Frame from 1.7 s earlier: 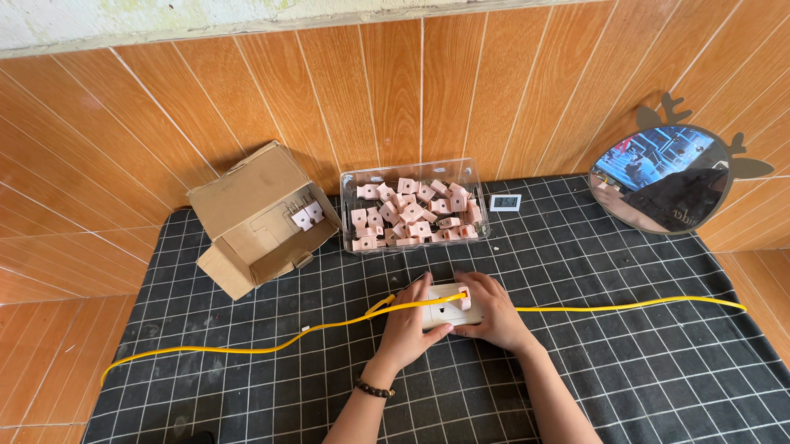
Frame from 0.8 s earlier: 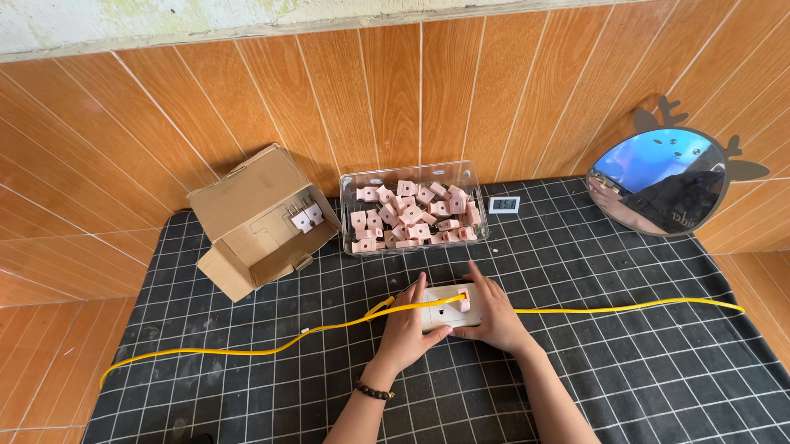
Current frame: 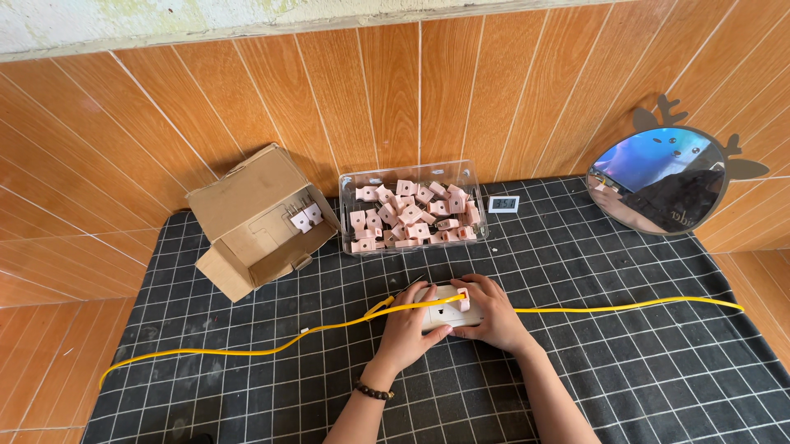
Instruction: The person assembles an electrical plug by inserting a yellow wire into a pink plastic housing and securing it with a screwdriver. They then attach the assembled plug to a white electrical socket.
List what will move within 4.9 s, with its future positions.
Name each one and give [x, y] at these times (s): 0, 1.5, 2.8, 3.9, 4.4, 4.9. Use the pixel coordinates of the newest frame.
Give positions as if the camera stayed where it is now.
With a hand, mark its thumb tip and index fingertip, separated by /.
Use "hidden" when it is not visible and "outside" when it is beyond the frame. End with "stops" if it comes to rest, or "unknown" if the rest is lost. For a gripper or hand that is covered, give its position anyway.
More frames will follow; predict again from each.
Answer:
left hand: [449, 328]/[436, 289] [449, 327]/[418, 273] [450, 327]/[431, 279] [449, 328]/[430, 279] [449, 327]/[431, 279] [448, 328]/[419, 274]
right hand: [450, 331]/[453, 282] [448, 334]/[470, 260] [448, 333]/[456, 272] [448, 334]/[456, 273] [449, 332]/[453, 282] [447, 335]/[471, 261]

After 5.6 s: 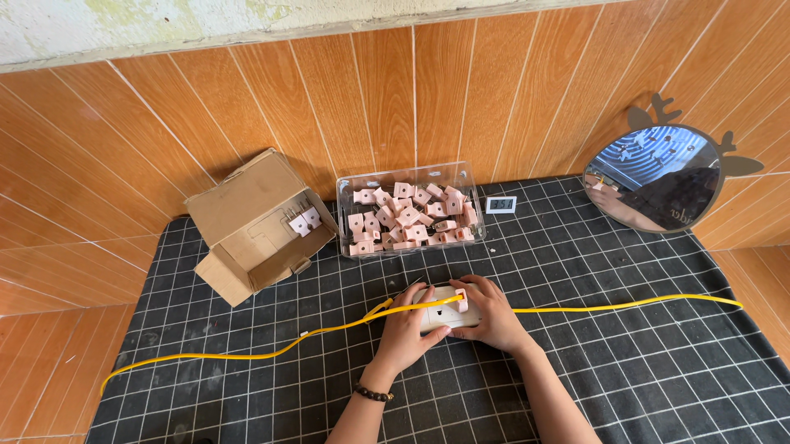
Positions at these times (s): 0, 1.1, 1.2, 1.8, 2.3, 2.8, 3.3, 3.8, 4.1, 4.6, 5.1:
left hand: [448, 328]/[434, 290] [448, 328]/[434, 289] [448, 328]/[434, 290] [448, 328]/[434, 289] [448, 328]/[434, 290] [447, 328]/[433, 289] [448, 328]/[420, 277] [448, 329]/[417, 276] [448, 328]/[434, 289] stops
right hand: [448, 333]/[451, 282] [449, 333]/[451, 282] [449, 332]/[451, 282] [449, 333]/[451, 282] [449, 332]/[451, 281] [448, 333]/[455, 276] [447, 334]/[467, 263] [447, 334]/[468, 263] [449, 333]/[451, 282] stops

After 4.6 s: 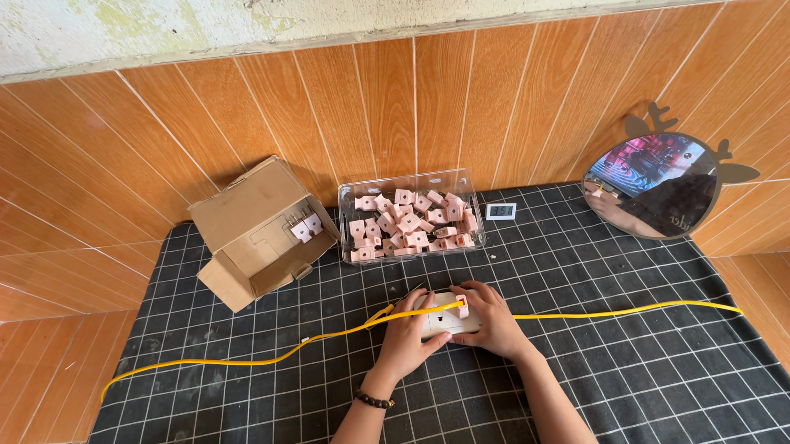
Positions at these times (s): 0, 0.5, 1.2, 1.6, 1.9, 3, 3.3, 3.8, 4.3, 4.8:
white electrical socket: [446, 314] [446, 314] [446, 314] [446, 314] [446, 314] [447, 313] [447, 313] [446, 315] [453, 313] [522, 265]
pink plug with yellow cord: [463, 306] [463, 306] [463, 306] [463, 306] [463, 306] [463, 306] [463, 306] [454, 314] [441, 311] [437, 303]
left hand: [449, 334]/[434, 295] [448, 335]/[434, 296] [449, 334]/[435, 297] [449, 334]/[423, 283] [449, 334]/[426, 284] [449, 334]/[423, 283] [449, 334]/[435, 295] [459, 336]/[452, 302] [436, 322]/[433, 306] [434, 317]/[432, 299]
right hand: [449, 339]/[451, 287] [449, 339]/[453, 285] [449, 339]/[452, 287] [448, 341]/[463, 272] [449, 338]/[453, 284] [450, 338]/[459, 277] [451, 338]/[460, 278] [455, 336]/[449, 287] [451, 341]/[453, 283] [508, 280]/[554, 249]

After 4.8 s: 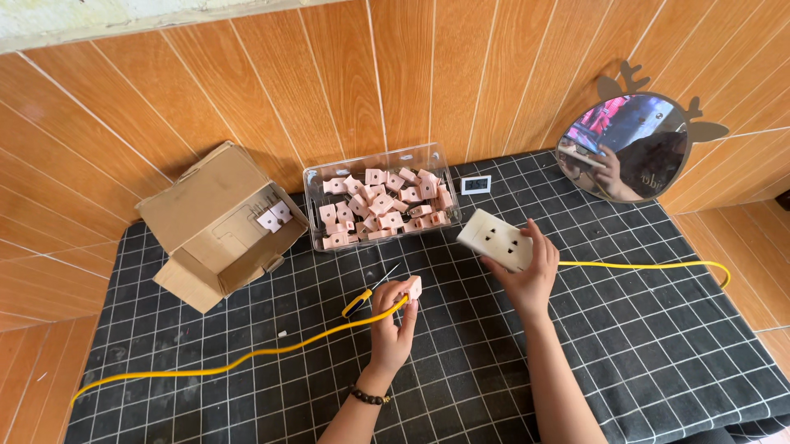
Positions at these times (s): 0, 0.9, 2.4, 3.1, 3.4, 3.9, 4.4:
white electrical socket: [499, 241] [516, 241] [522, 244] stops
pink plug with yellow cord: [413, 289] [428, 287] [454, 265] [449, 266] stops
yellow-handled screwdriver: [368, 292] [368, 292] [395, 292] [408, 294] [404, 293] stops
left hand: [411, 303]/[408, 285] [403, 299]/[417, 294] [399, 295]/[390, 283] [404, 300]/[405, 290] [395, 298]/[403, 286] stops
right hand: [485, 258]/[530, 223] [500, 247]/[533, 229] [466, 257]/[445, 248] [460, 262]/[443, 249] [450, 270]/[443, 255] [450, 277]/[450, 258] [446, 278]/[448, 258]

